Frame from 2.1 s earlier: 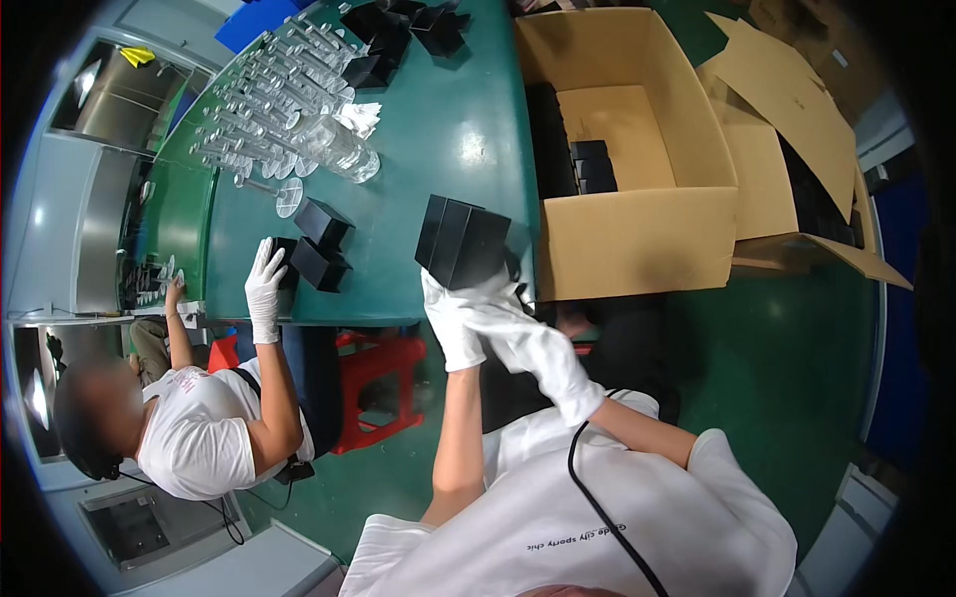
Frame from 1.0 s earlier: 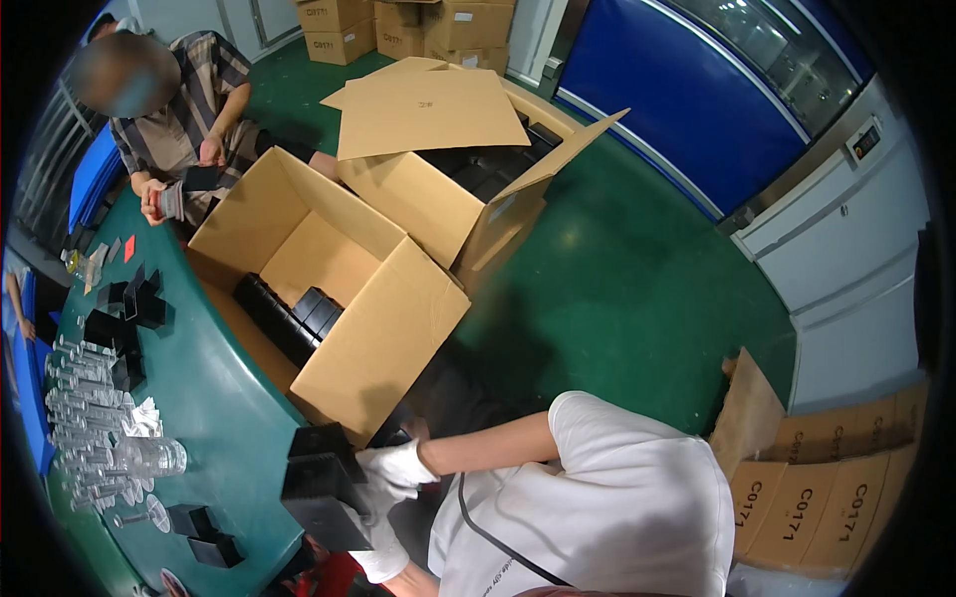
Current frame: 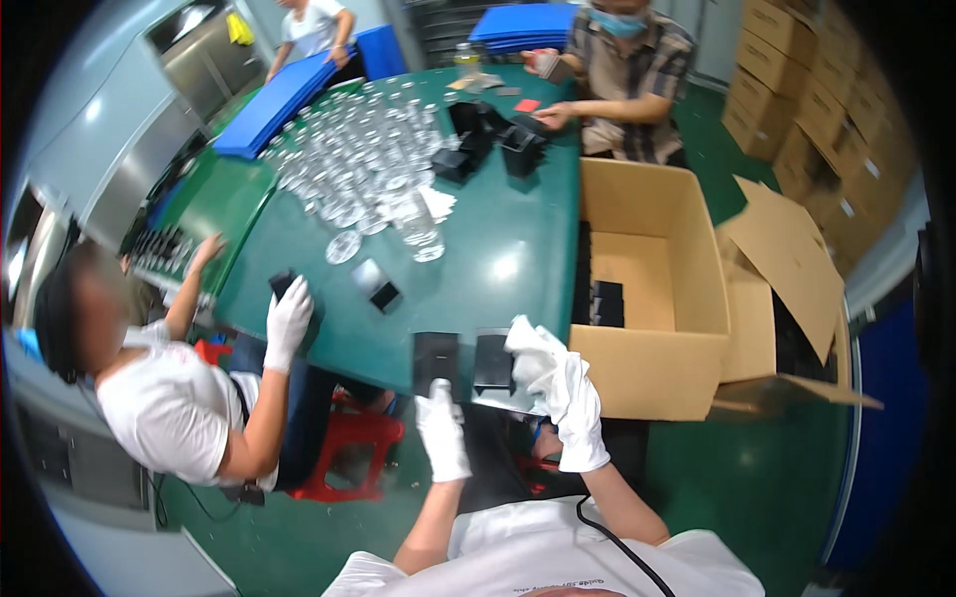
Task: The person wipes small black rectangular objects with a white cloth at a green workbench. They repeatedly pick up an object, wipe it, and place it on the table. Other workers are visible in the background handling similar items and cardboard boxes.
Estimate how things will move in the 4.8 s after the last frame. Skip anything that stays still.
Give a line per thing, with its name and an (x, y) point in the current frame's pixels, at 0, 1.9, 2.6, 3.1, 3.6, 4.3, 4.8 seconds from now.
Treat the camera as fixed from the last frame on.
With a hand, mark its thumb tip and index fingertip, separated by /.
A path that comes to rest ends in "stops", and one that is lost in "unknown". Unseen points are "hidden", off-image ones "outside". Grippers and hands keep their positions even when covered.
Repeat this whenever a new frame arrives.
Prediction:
white cloth: (538, 363) (575, 373) (577, 369) (582, 342) (496, 373) (532, 376) (510, 345)
black rectangular shell: (435, 363) (412, 350) (412, 350) (412, 350) (412, 350) (412, 341) (356, 293)
black rectangular shell: (494, 363) (494, 363) (494, 363) (500, 311) (530, 333) (448, 338) (392, 282)
left hand: (441, 382)/(446, 401) (509, 344)/(511, 335) (470, 349)/(479, 345) (511, 340)/(521, 344) (519, 374)/(510, 358) (470, 370)/(455, 347) (456, 282)/(457, 253)
right hand: (543, 387)/(552, 354) (623, 343)/(591, 336) (626, 343)/(595, 331) (621, 325)/(604, 307) (500, 408)/(489, 388) (561, 377)/(553, 369) (539, 337)/(516, 331)

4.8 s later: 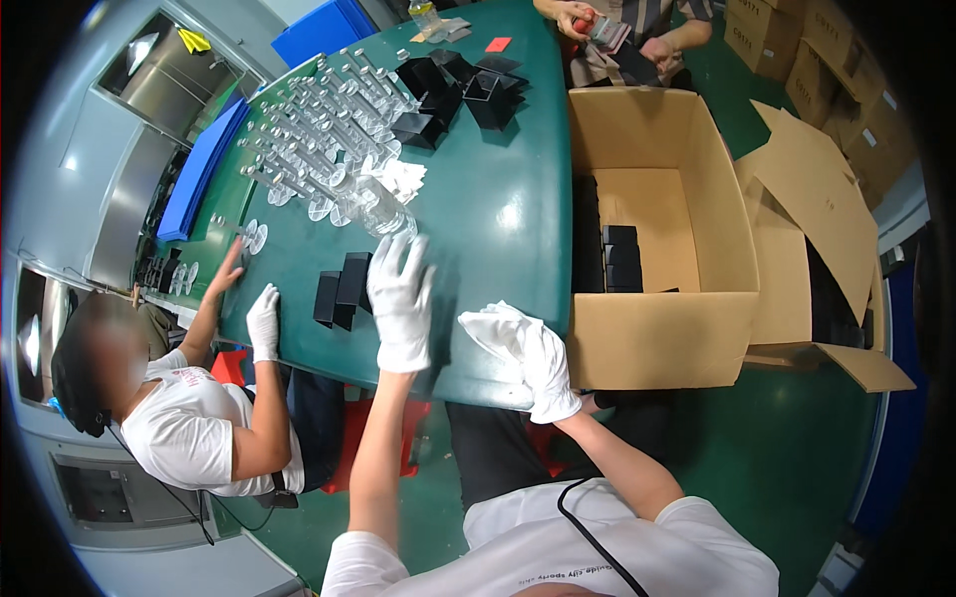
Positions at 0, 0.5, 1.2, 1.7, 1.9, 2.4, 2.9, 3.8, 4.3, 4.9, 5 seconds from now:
white cloth: (497, 336) (499, 333) (502, 325) (501, 327) (502, 327) (520, 338) (574, 368) (508, 312) (484, 277) (603, 307) (578, 278)
black rectangular shell: hidden (470, 93) (434, 188) (434, 188) (434, 188) (434, 188) (434, 188) (491, 305) (492, 301) (493, 295) (502, 300)
black rectangular shell: hidden hidden (492, 87) (480, 162) (486, 156) (468, 214) (478, 226) hidden hidden (528, 312) (537, 315)
left hand: (429, 269)/(422, 239) (491, 98)/(452, 88) (485, 111)/(504, 94) (471, 144)/(470, 141) (483, 170)/(484, 161) (464, 236)/(461, 232) (478, 257)/(463, 261) (499, 334)/(492, 339) (503, 336)/(500, 326) (504, 338)/(494, 320) (517, 343)/(507, 318)
right hand: (528, 324)/(505, 316) (522, 331)/(492, 323) (513, 329)/(492, 319) (523, 328)/(488, 320) (525, 329)/(493, 318) (545, 318)/(529, 306) (610, 334)/(576, 339) (511, 356)/(501, 324) (472, 306)/(460, 277) (630, 300)/(609, 285) (566, 317)/(569, 287)

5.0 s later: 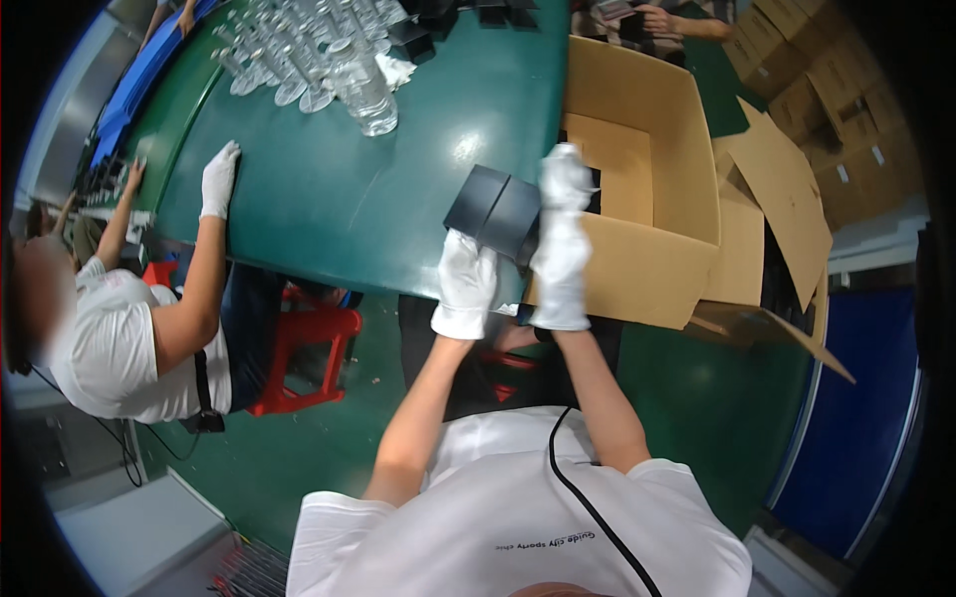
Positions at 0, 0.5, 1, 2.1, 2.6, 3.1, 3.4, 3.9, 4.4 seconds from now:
white cloth: (565, 187) (543, 275) (519, 225) (540, 318) (414, 211) (485, 349) (555, 255) (488, 239) (514, 269)
black rectangular shell: (476, 201) (425, 223) (458, 319) (419, 235) (410, 235) (400, 236) (393, 224) (393, 224) (343, 219)
black rectangular shell: (514, 218) (453, 218) (479, 284) (461, 245) (484, 239) (484, 239) (480, 232) (433, 221) (390, 212)
left hand: (492, 242)/(485, 214) (448, 245)/(447, 240) (456, 293)/(456, 263) (453, 286)/(433, 273) (380, 296)/(395, 292) (396, 272)/(416, 270) (461, 270)/(483, 280) (523, 296)/(521, 271) (383, 231)/(406, 240)
right hand: (548, 220)/(552, 194) (586, 273)/(560, 264) (517, 250)/(501, 213) (574, 289)/(547, 289) (404, 264)/(393, 219) (517, 340)/(501, 326) (612, 235)/(575, 220) (467, 272)/(456, 250) (555, 257)/(544, 242)

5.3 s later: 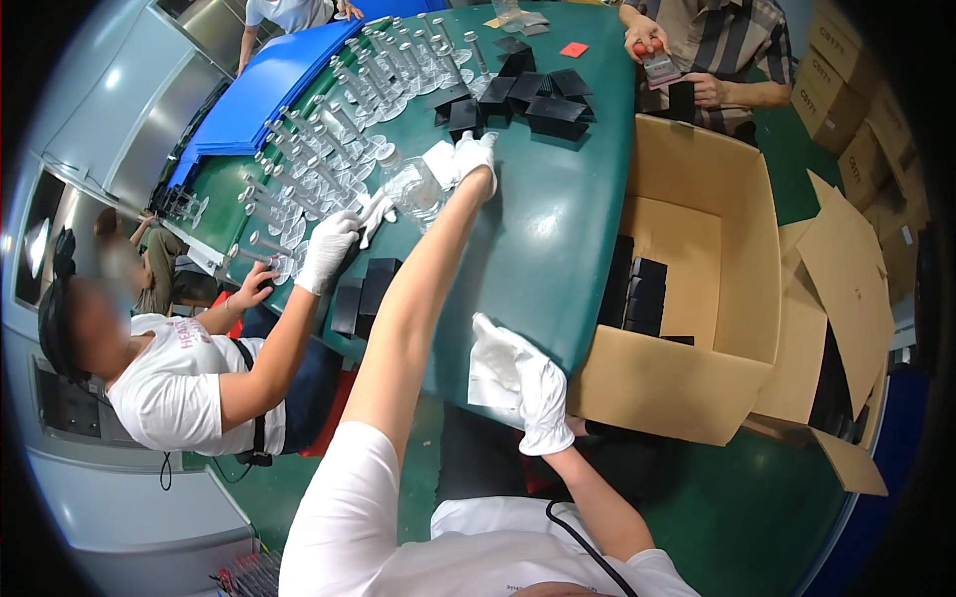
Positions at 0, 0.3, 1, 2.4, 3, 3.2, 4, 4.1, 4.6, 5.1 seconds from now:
white cloth: (499, 367) (499, 359) (505, 365) (455, 385) (541, 353) (473, 405) (516, 389) (512, 388) (512, 459) (544, 392)
black rectangular shell: (466, 118) (464, 104) (459, 119) (478, 327) (477, 370) (455, 342) (465, 449) (460, 447) (451, 355) (444, 352)
black rectangular shell: (497, 97) (497, 97) (486, 106) (528, 337) (513, 368) (492, 341) (501, 420) (501, 420) (492, 371) (489, 369)
left hand: (493, 136)/(472, 135) (491, 112)/(472, 115) (481, 121)/(472, 136) (504, 390)/(491, 376) (506, 395)/(493, 367) (484, 395)/(479, 374) (486, 437)/(490, 419) (492, 444)/(497, 425) (468, 386)/(457, 361) (425, 354)/(428, 381)
right hand: (517, 358)/(506, 340) (519, 356)/(498, 335) (529, 364)/(530, 345) (430, 412)/(416, 385) (523, 385)/(536, 338) (469, 460)/(475, 421) (523, 397)/(498, 372) (535, 385)/(504, 371) (512, 453)/(505, 432) (576, 405)/(586, 368)

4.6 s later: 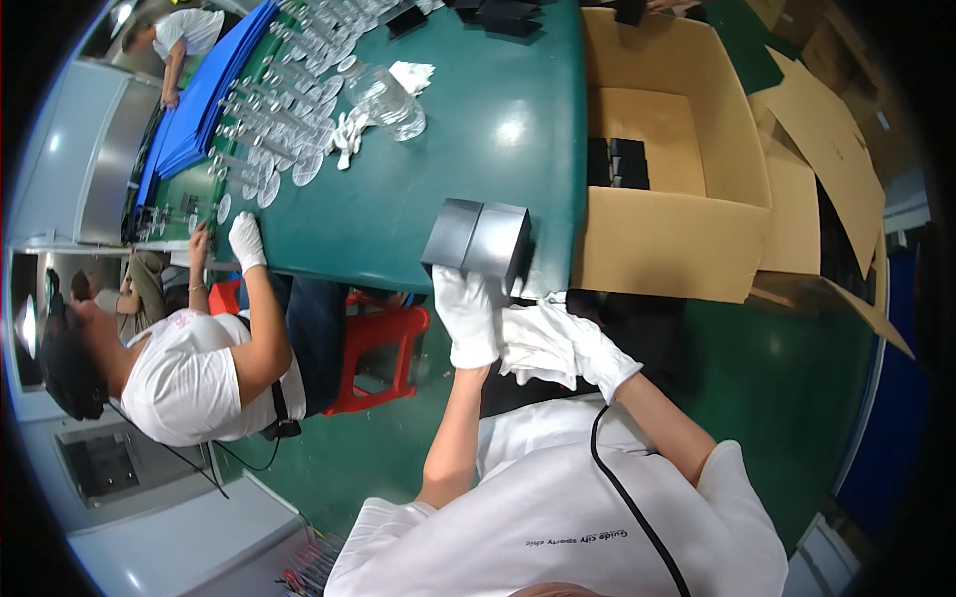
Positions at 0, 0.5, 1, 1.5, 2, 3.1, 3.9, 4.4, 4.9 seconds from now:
white cloth: (538, 340) (554, 248) (428, 292) (585, 231) (515, 255) (513, 240) (516, 228) (534, 226) (546, 229)
black rectangular shell: (453, 236) (445, 238) (414, 234) (432, 233) (432, 233) (432, 233) (432, 233) hidden hidden
black rectangular shell: (497, 242) (494, 241) (494, 241) (497, 241) hidden (360, 192) stops
black rectangular shell: hidden hidden hidden hidden hidden hidden (476, 26) (445, 109) (444, 141)
black rectangular shell: hidden hidden hidden hidden hidden hidden (514, 11) (488, 117) (504, 152)
left hand: (476, 267)/(459, 245) (426, 248)/(435, 275) (402, 273)/(428, 261) (497, 269)/(514, 283) (545, 293)/(535, 272) (507, 100)/(492, 86) (516, 20)/(513, 4) (468, 157)/(497, 125) (444, 179)/(467, 146)
right hand: (536, 331)/(524, 316) (589, 249)/(589, 218) (441, 355)/(425, 303) (622, 231)/(606, 209) (498, 298)/(485, 274) (508, 247)/(500, 221) (521, 236)/(509, 219) (539, 227)/(542, 196) (569, 219)/(565, 210)

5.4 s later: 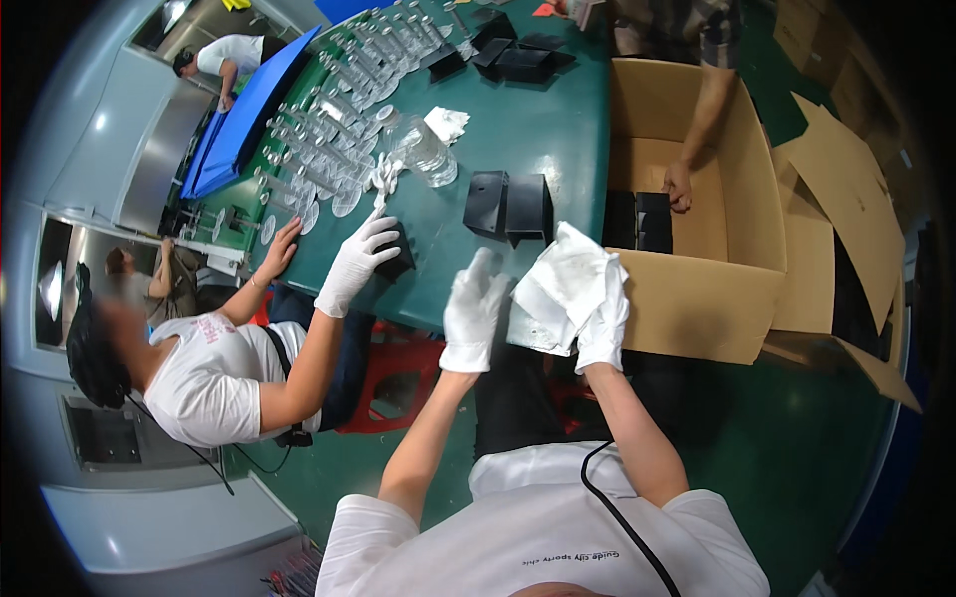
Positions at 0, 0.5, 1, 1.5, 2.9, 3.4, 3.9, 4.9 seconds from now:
white cloth: (562, 287) (537, 212) (539, 218) (560, 211) (542, 228) (546, 239) (553, 317) (562, 380)
black rectangular shell: (485, 203) (485, 203) (481, 191) (498, 232) (521, 256) (516, 289) (557, 401) (469, 263)
black rectangular shell: (527, 207) (536, 218) (545, 229) (554, 239) hidden (560, 288) (589, 356) (522, 265)
left hand: (504, 280)/(484, 253) (523, 257)/(522, 252) (488, 199)/(486, 223) (537, 272)/(526, 268) (542, 291)/(539, 289) (539, 313)/(540, 320) (554, 400)/(570, 381) (496, 289)/(505, 288)
right hand: (611, 261)/(585, 262) (517, 256)/(510, 221) (522, 243)/(515, 213) (591, 177)/(555, 180) (526, 258)/(532, 211) (546, 257)/(537, 223) (561, 280)/(540, 312) (552, 396)/(546, 359)

